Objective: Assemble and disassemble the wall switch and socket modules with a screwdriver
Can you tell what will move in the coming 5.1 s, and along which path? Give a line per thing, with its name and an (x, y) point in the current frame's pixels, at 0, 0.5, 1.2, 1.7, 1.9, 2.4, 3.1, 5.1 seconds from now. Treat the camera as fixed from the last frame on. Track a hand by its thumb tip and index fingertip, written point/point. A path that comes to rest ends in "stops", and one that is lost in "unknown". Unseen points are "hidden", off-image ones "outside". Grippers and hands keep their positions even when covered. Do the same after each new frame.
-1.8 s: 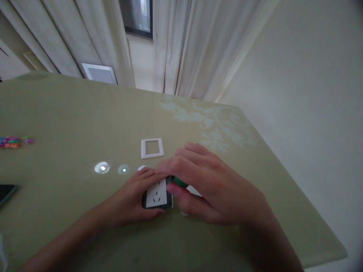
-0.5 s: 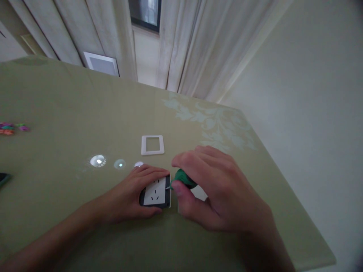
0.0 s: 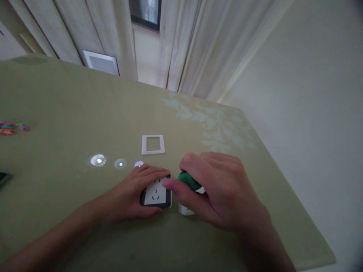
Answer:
green-handled screwdriver: (187, 181) (184, 179) (184, 181) (189, 176) (184, 183) (189, 171) (186, 175) (192, 176)
right hand: (171, 182)/(182, 183) (181, 179)/(177, 173) (180, 178)/(176, 175) (178, 177)/(179, 170) (178, 182)/(175, 176) (182, 171)/(181, 162) (185, 173)/(177, 164) (180, 180)/(159, 159)

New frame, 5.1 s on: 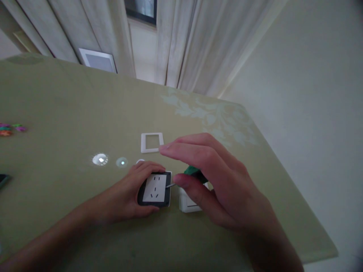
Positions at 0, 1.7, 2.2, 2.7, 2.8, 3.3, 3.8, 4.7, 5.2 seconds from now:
green-handled screwdriver: (191, 173) (176, 174) (172, 188) (173, 183) (177, 183) (179, 186) (191, 173) (173, 170) (172, 172)
right hand: (179, 178)/(156, 157) (150, 181)/(155, 158) (160, 199)/(153, 177) (161, 192)/(163, 181) (164, 190)/(164, 179) (162, 192)/(166, 186) (166, 178)/(171, 167) (145, 183)/(152, 162) (143, 184)/(150, 164)

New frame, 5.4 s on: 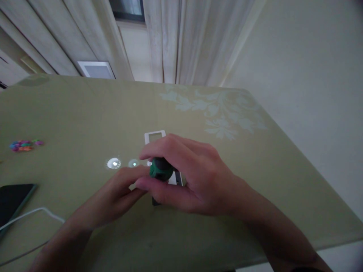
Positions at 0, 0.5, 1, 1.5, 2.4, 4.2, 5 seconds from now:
green-handled screwdriver: (161, 170) (159, 174) (201, 151) (272, 160) (219, 137) stops
black and white socket module: (171, 183) (171, 183) (168, 188) (157, 178) (142, 134) (154, 131) (172, 137)
left hand: (152, 183)/(157, 189) (157, 179)/(150, 183) (166, 202)/(172, 174) (160, 185)/(163, 154) (128, 128)/(137, 114) (143, 115)/(145, 116) (144, 119)/(146, 122)
right hand: (136, 186)/(143, 166) (134, 194)/(134, 162) (181, 146)/(185, 114) unknown

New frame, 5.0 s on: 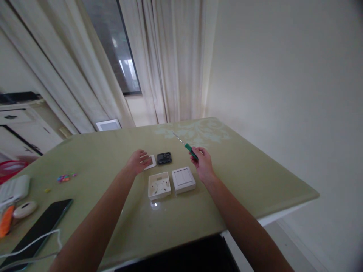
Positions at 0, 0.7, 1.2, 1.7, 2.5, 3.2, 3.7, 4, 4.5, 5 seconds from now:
green-handled screwdriver: (188, 147) (191, 147) (193, 146) (195, 145) (189, 146) (191, 146) (196, 145) stops
black and white socket module: (164, 158) (164, 158) (165, 158) (150, 161) (119, 169) stops
white socket cover frame with wide sides: (149, 162) (145, 161) (142, 158) stops
white open socket back box: (159, 185) (159, 185) (159, 185) (159, 185) (159, 185) (135, 172) stops
thin white switch cover frame: (183, 178) (183, 178) (183, 178) (183, 178) (183, 178) (183, 178) (175, 179) (167, 165) (169, 155) (168, 155)
dark switch module in white box: (183, 181) (183, 181) (183, 181) (183, 181) (183, 181) (183, 181) (183, 181) (183, 181) (183, 181) (175, 181)
white switch rocker cap: (187, 176) (187, 176) (187, 176) (187, 176) (187, 176) (187, 176) (187, 176) (187, 176) (187, 176) (178, 179)
white switch rocker cap: (180, 178) (180, 178) (180, 178) (180, 178) (180, 178) (180, 178) (180, 178) (180, 178) (180, 178) (171, 181)
left hand: (143, 148)/(144, 150) (138, 153)/(138, 153) (158, 144)/(159, 145) unknown
right hand: (193, 147)/(192, 149) (196, 145)/(194, 148) (198, 145)/(195, 148) (199, 145)/(196, 147) (194, 146)/(194, 148) (196, 145)/(195, 147) (202, 142)/(202, 143) (205, 143)/(203, 144) stops

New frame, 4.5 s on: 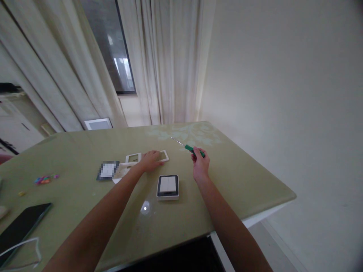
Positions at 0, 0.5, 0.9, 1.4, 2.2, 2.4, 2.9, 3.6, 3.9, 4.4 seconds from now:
green-handled screwdriver: (189, 148) (188, 149) (187, 163) (179, 163) (190, 171) (191, 175) (197, 168) (198, 167) (193, 171) (174, 170)
dark switch module in white box: (168, 187) (164, 184) (158, 181) (160, 182) (164, 185) (164, 184) (163, 183) (157, 187) (157, 187) (161, 186)
white switch rocker cap: (172, 184) (167, 182) (161, 179) (161, 182) (164, 184) (164, 182) (163, 181) (154, 169) (158, 167) (158, 167)
white switch rocker cap: (164, 184) (160, 184) (154, 181) hidden hidden hidden hidden (152, 185) (152, 185) hidden
left hand: (164, 159)/(163, 152) (171, 194)/(170, 172) (165, 187)/(165, 169) (172, 186)/(168, 174) (171, 184)/(171, 176) (171, 182)/(170, 175) (169, 182)/(166, 177) (163, 161)/(162, 156) (161, 166)/(161, 164) (159, 173)/(167, 176)
right hand: (197, 146)/(196, 147) (198, 144)/(196, 147) (192, 150)/(195, 154) (174, 154)/(183, 156) (192, 160)/(195, 161) (194, 164)/(196, 165) (205, 158)/(205, 162) (208, 156)/(207, 165) (201, 160)/(201, 168) (172, 159)/(179, 167)

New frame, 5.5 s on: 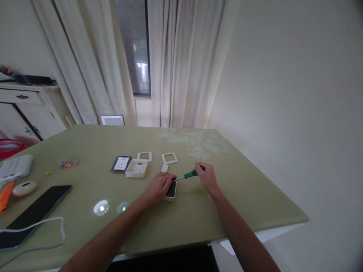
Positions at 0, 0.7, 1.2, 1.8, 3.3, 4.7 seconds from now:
green-handled screwdriver: (189, 175) (191, 172) (196, 167) (203, 160) hidden (176, 155)
white switch rocker cap: hidden hidden (167, 163) (164, 170) (163, 166) (157, 151)
left hand: (172, 177)/(178, 180) (169, 176)/(170, 178) (172, 162)/(174, 160) (175, 167)/(175, 164) (166, 170)/(167, 165) (165, 198)/(167, 177)

